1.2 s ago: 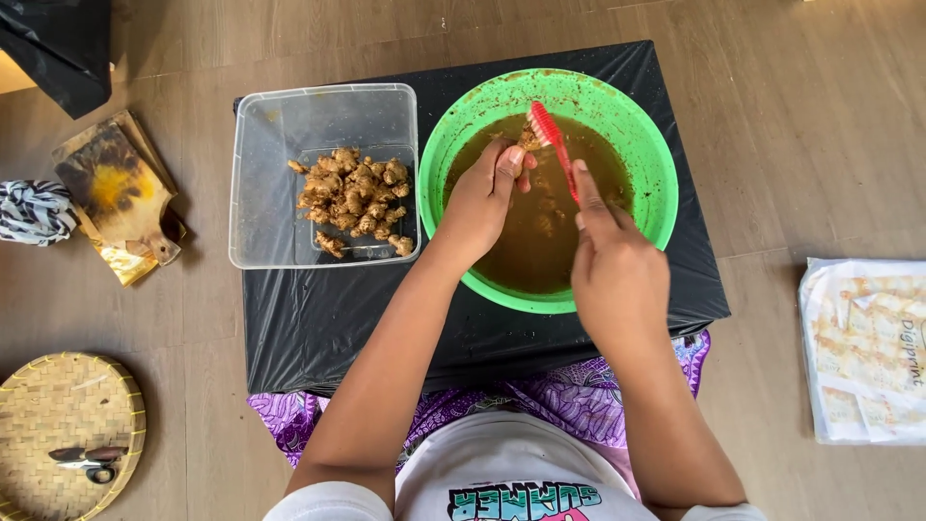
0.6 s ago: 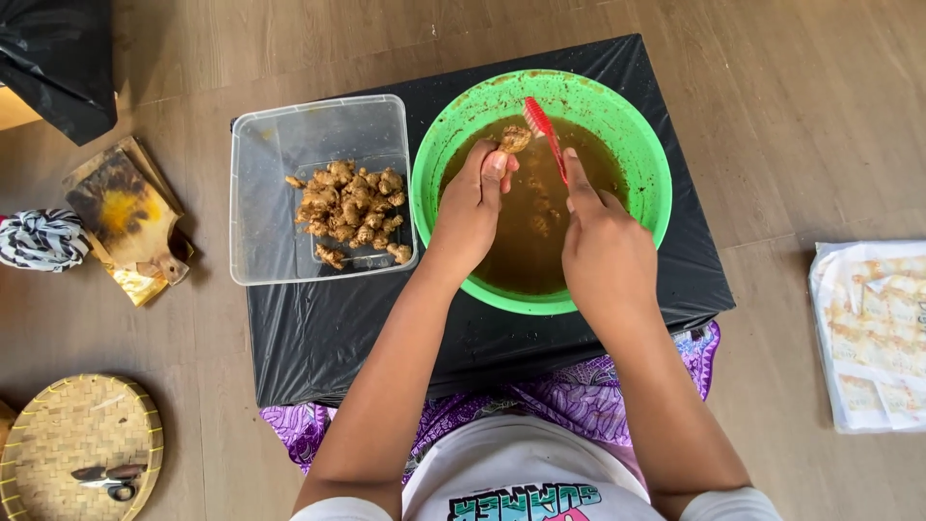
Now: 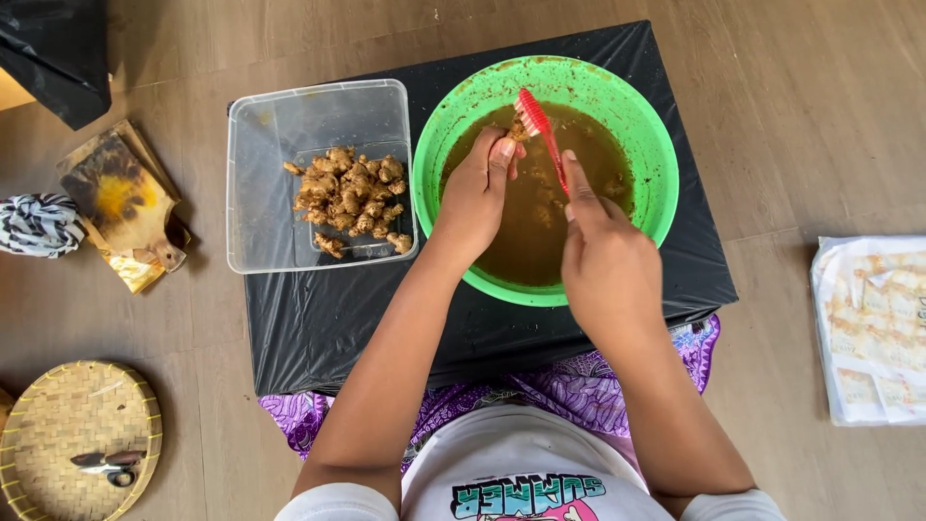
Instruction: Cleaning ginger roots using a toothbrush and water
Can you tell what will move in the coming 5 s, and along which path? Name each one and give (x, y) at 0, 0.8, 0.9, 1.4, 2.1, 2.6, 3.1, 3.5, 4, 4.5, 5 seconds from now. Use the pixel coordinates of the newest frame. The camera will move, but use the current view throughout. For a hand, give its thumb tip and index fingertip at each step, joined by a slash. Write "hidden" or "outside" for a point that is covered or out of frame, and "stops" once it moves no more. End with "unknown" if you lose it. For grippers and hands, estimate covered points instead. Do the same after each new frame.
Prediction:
red toothbrush: (553, 146) (537, 156) (548, 150) (559, 137) (567, 141) (575, 133) (551, 140) (540, 145) (592, 169) (574, 184) (574, 158)
knobby ginger root piece: (517, 133) (507, 147) (514, 140) (516, 133) (527, 126) (527, 130) (514, 139) (510, 139) (504, 124) (526, 171) (510, 138)
left hand: (500, 140)/(522, 155) (493, 130)/(522, 162) (497, 135)/(523, 167) (498, 132)/(522, 164) (505, 140)/(526, 144) (512, 140)/(518, 140) (516, 152)/(508, 139) (512, 149)/(511, 146) (494, 141)/(501, 149) (505, 195)/(502, 175) (517, 151)/(507, 144)
right hand: (579, 217)/(564, 153) (574, 225)/(551, 160) (578, 213)/(561, 148) (596, 198)/(576, 139) (597, 194)/(579, 147) (604, 189)/(589, 137) (592, 202)/(565, 145) (590, 201)/(551, 144) (639, 214)/(607, 172) (613, 215)/(584, 186) (610, 224)/(589, 172)

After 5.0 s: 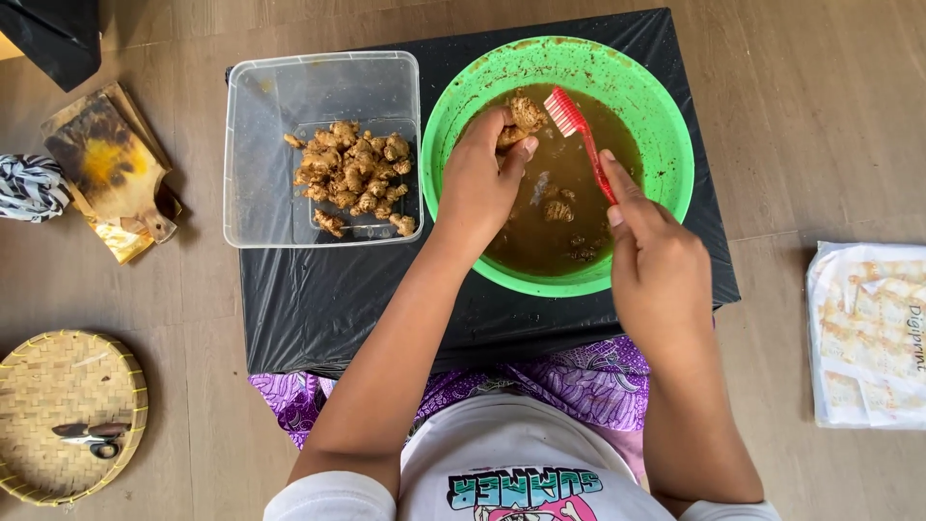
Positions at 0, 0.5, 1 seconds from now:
red toothbrush: (590, 146) (569, 148) (573, 129)
left hand: (530, 136)/(518, 128) (535, 138)/(532, 134) (545, 147)/(533, 133)
right hand: (624, 217)/(605, 161) (591, 216)/(579, 152) (596, 202)/(589, 137)

